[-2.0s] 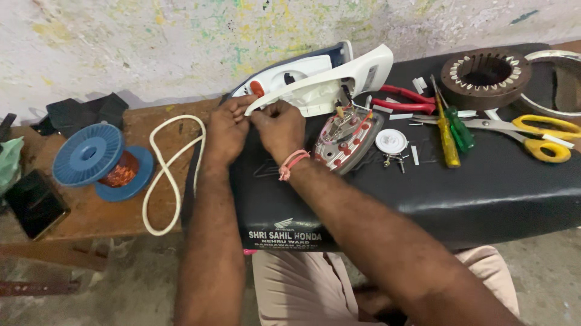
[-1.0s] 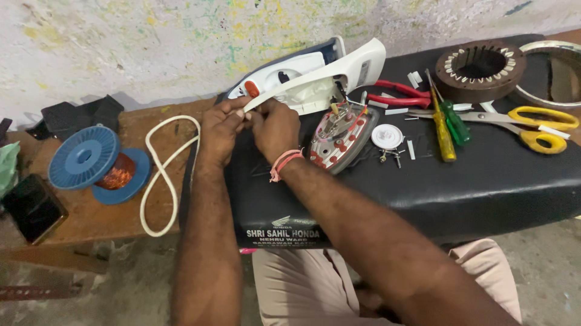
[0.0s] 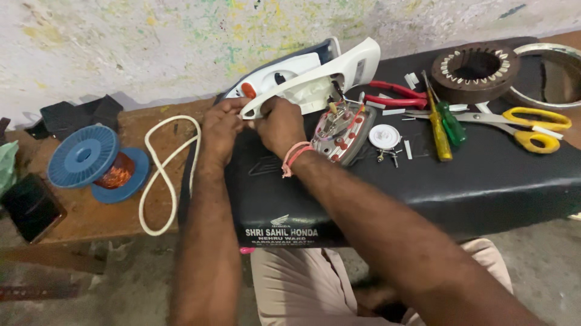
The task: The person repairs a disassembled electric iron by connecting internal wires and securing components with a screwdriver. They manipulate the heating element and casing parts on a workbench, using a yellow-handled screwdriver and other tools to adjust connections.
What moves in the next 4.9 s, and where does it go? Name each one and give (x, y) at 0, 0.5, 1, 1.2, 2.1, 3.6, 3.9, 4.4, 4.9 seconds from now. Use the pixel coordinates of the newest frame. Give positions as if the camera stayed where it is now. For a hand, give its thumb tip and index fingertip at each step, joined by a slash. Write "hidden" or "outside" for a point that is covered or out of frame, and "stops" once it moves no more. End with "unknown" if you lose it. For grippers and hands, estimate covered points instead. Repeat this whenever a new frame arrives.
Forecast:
white plastic iron casing: (316, 81) (313, 84) (307, 83) (305, 81) (300, 78) (300, 81) stops
left hand: (241, 116)/(250, 105) (257, 118)/(254, 106) (256, 120)/(253, 108) (253, 116)/(249, 106) (248, 110)/(244, 99) (246, 111)/(243, 98) (247, 111)/(243, 98) stops
right hand: (252, 123)/(262, 114) (319, 102)/(323, 95) (367, 51)/(368, 61) (369, 54)/(369, 64) (367, 57)/(366, 69) (361, 62)/(364, 71) (360, 64)/(363, 72) stops

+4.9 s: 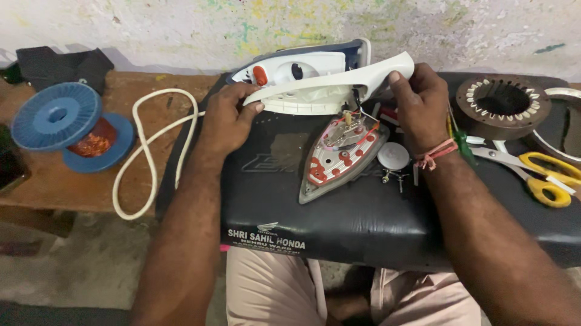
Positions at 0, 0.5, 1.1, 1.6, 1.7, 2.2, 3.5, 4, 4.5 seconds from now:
white plastic iron casing: (330, 87) (327, 89) (318, 110) stops
metal iron soleplate with red sealant: (342, 155) (342, 155) (342, 155) (350, 153) (353, 150) (348, 150) stops
yellow-handled screwdriver: (455, 128) (455, 128) (455, 128) (455, 128) (455, 128) (455, 142) (336, 85) (322, 96) (322, 99)
left hand: (259, 105)/(257, 90) (261, 104)/(250, 74) (308, 149)/(300, 145) (335, 177)/(327, 137) (342, 189)/(333, 130) (333, 194)/(330, 136) (339, 185)/(313, 135) (339, 185)/(316, 138) (339, 186)/(320, 139)
right hand: (393, 76)/(394, 82) (392, 77)/(393, 82) (438, 89)/(450, 86) (388, 165)/(399, 145) (393, 161)/(403, 142) (449, 171)/(476, 156) (335, 76)/(332, 31) (322, 80)/(314, 46) (319, 87)/(322, 54)

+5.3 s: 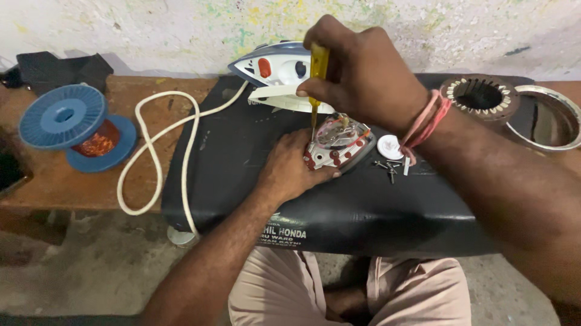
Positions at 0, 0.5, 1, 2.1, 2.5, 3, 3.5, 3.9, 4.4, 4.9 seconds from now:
yellow-handled screwdriver: (317, 86) (319, 82) hidden (432, 156) stops
green-handled screwdriver: (452, 141) (452, 141) (452, 141) (508, 103) (368, 106) (345, 104) (342, 101) (335, 95) (339, 89) (343, 86)
left hand: (336, 175)/(316, 132) (337, 175)/(315, 132) (336, 176)/(315, 131) (335, 167)/(317, 130) (337, 166)/(325, 115) (337, 166)/(328, 120) (337, 166)/(327, 120) (320, 143)/(320, 119) (329, 125)/(331, 121) (331, 128)/(333, 123)
right hand: (306, 89)/(314, 44) (302, 92)/(307, 26) (456, 88)/(448, 93) (528, 110)/(536, 100) (392, 93)/(386, 78) (359, 94)/(344, 78) (339, 83)/(343, 62) (326, 62)/(329, 57) (328, 36)/(317, 61) (339, 30)/(341, 68)

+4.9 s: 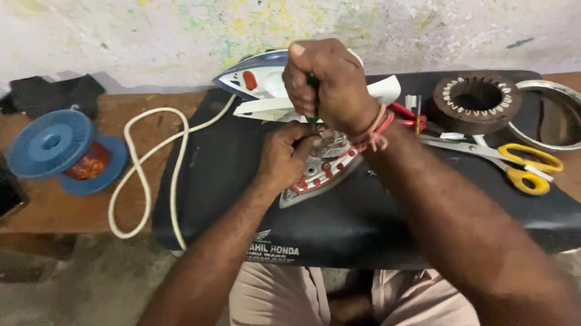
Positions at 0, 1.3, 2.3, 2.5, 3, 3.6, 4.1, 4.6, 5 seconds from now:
green-handled screwdriver: (312, 101) (306, 91) (307, 93) (305, 95) (305, 100) (303, 94) stops
right hand: (299, 47)/(308, 84) (309, 28)/(295, 75) (321, 48)/(303, 63) (326, 41)/(295, 57) (314, 46)/(301, 65) (318, 45)/(291, 69) (327, 41)/(295, 58) (325, 43)/(293, 58) (321, 45)/(288, 63)

